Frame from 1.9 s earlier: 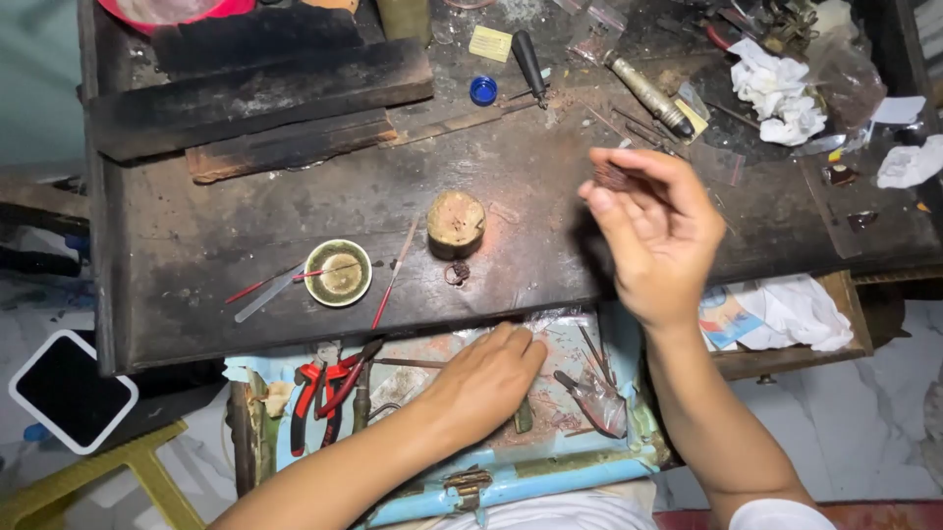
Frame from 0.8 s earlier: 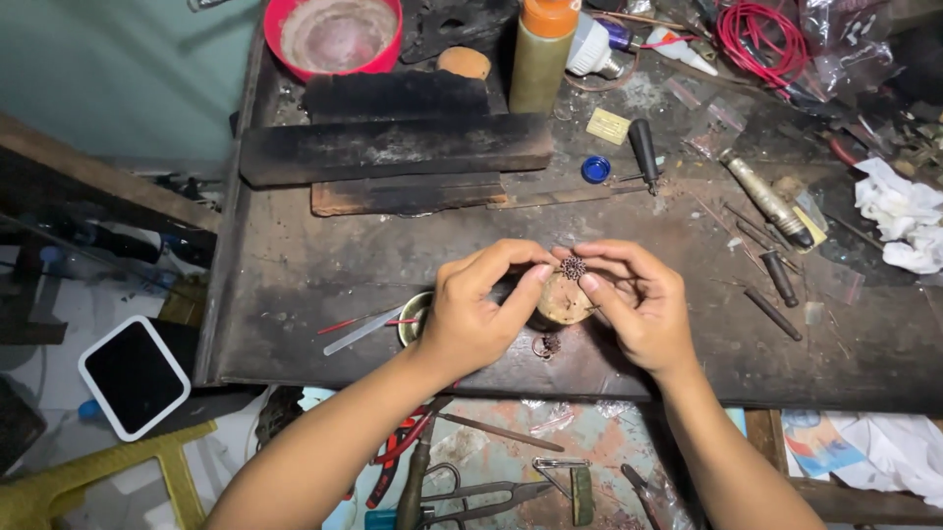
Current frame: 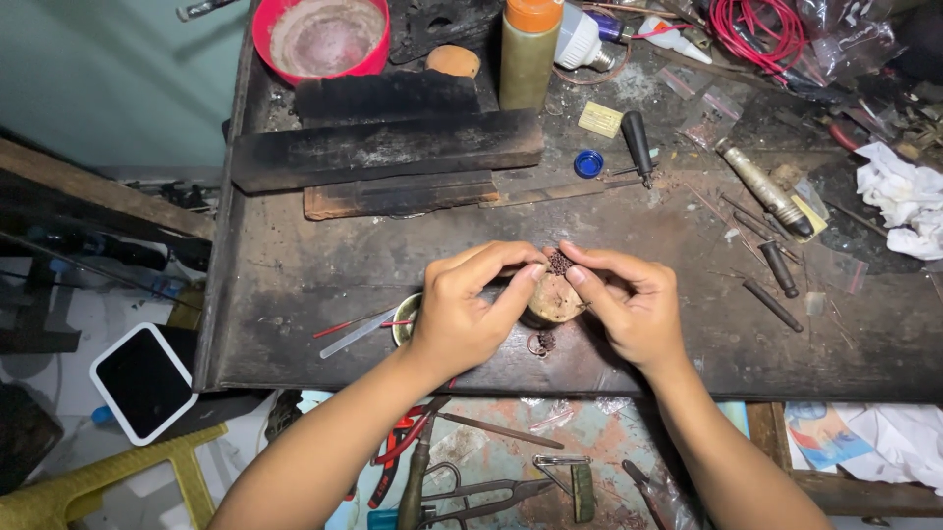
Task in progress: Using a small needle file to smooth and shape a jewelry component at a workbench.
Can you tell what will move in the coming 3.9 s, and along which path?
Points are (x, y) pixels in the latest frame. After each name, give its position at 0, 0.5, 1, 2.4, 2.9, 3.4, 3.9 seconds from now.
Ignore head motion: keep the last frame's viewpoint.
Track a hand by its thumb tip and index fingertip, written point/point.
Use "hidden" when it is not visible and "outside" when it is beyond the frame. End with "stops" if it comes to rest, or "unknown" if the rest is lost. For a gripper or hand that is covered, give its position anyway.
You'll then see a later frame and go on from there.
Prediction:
small dark copper filigree jewelry piece: (558, 262) (559, 263) (564, 264) (563, 263) (560, 267) (739, 242) (738, 243)
thin metal needle file: (545, 268) (545, 269) (555, 273) (557, 273) (553, 274) (594, 346) (635, 417)
left hand: (537, 263)/(543, 262) (536, 263)/(548, 270) (545, 269)/(563, 272) (543, 269)/(554, 274) (539, 271)/(544, 275) (569, 475)/(574, 471) (612, 418)/(618, 417)
right hand: (572, 272)/(570, 252) (569, 272)/(569, 252) (566, 271)/(565, 253) (568, 270)/(569, 253) (566, 273)/(564, 252) (745, 243)/(735, 225) (722, 265)/(727, 234)

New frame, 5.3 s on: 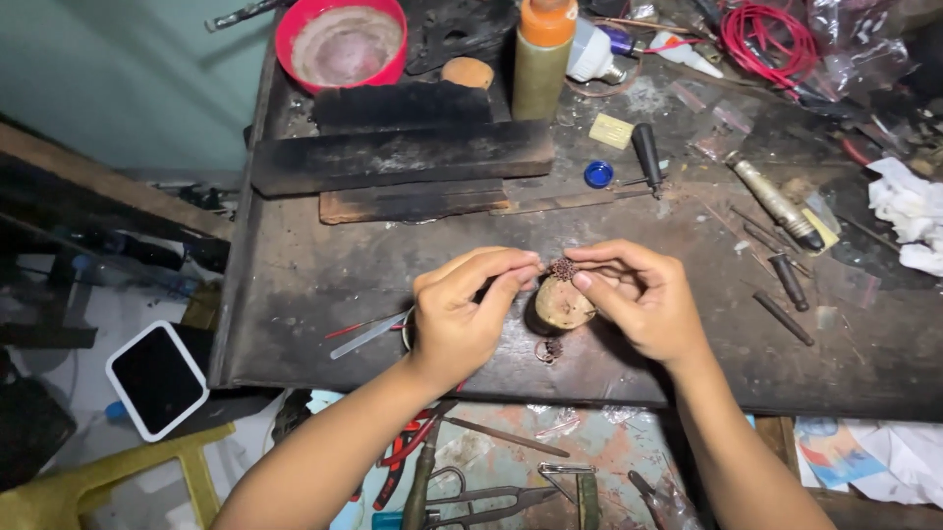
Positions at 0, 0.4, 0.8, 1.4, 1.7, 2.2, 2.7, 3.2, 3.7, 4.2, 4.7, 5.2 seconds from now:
left hand: (526, 262)/(535, 263) (541, 266)/(547, 267) (542, 268)/(550, 272) (539, 268)/(556, 273) (538, 269)/(552, 273) (535, 268)/(551, 270) (535, 270)/(551, 277) (529, 270)/(543, 275) (528, 271)/(543, 281) (521, 265)/(532, 267) (531, 273)/(540, 275) (532, 277)/(541, 275)

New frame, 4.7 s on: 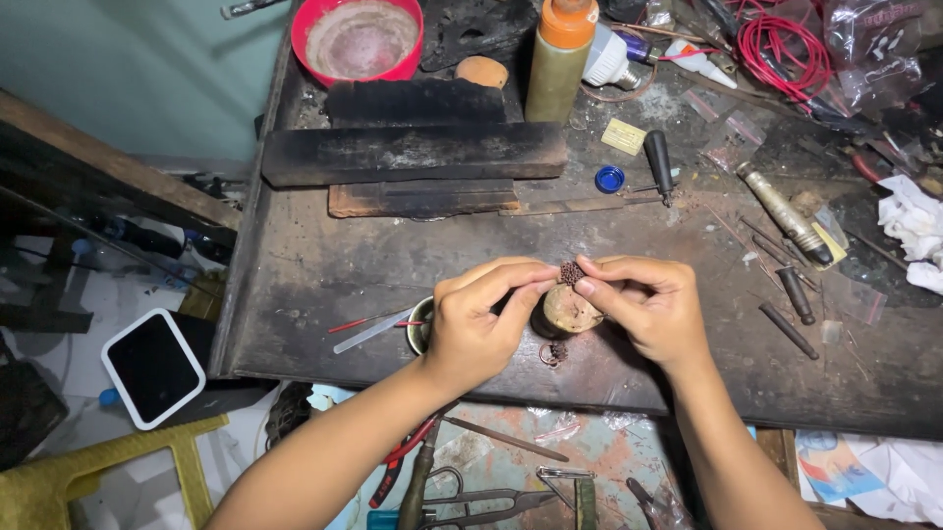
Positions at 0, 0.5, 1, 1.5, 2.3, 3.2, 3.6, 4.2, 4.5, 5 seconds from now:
thin metal needle file: (557, 281) (557, 281) (565, 284) (571, 284) (553, 291) (564, 296) stops
left hand: (545, 275)/(554, 277) (546, 278)/(555, 277) (549, 279)/(563, 281) (557, 283)/(569, 288) (536, 283)/(548, 282) (554, 289)/(566, 297) (555, 291)/(569, 302) stops

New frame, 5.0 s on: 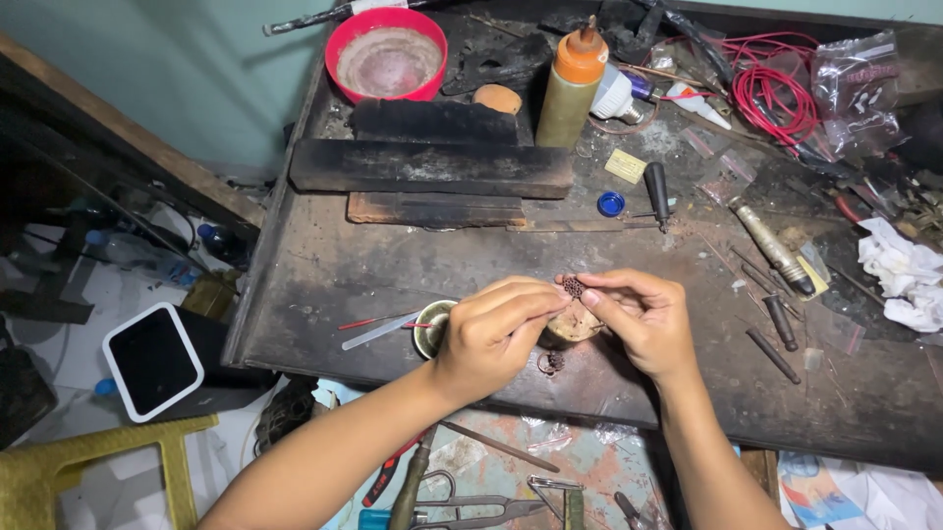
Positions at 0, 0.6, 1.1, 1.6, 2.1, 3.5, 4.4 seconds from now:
left hand: (556, 298)/(567, 308) (560, 296)/(576, 309) (554, 289)/(585, 306) (562, 295)/(588, 312) (569, 303)/(585, 315) (562, 295)/(571, 299) (562, 298)/(561, 304)

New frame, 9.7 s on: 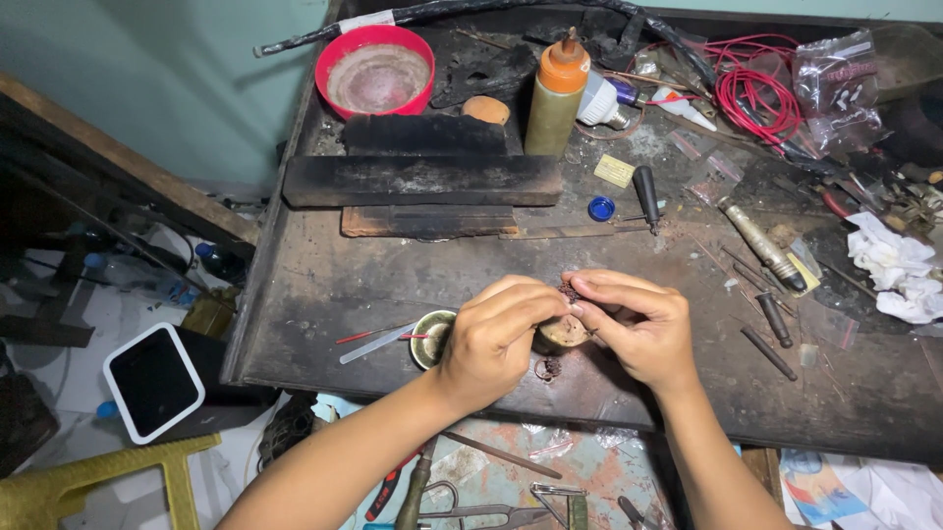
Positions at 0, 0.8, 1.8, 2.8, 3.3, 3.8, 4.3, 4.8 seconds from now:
left hand: (545, 297)/(570, 312) (548, 297)/(564, 303) (554, 304)/(563, 304) (545, 294)/(547, 294) (543, 292)/(546, 292) (549, 299)/(555, 301) (549, 304)/(552, 306) (549, 304)/(549, 306)

